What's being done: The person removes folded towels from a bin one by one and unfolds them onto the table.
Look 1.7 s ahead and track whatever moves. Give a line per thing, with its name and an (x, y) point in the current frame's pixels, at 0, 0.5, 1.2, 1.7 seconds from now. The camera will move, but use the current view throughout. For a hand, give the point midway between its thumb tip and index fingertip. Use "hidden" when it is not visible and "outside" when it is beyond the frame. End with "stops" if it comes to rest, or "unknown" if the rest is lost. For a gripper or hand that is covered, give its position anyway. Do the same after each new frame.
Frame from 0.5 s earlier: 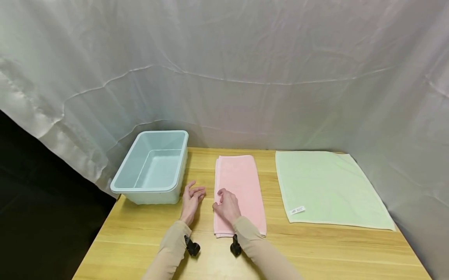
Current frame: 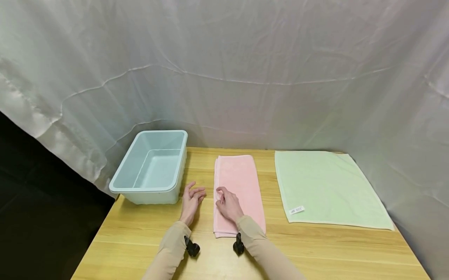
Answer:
left hand: (199, 187) (199, 187) (208, 190) unknown

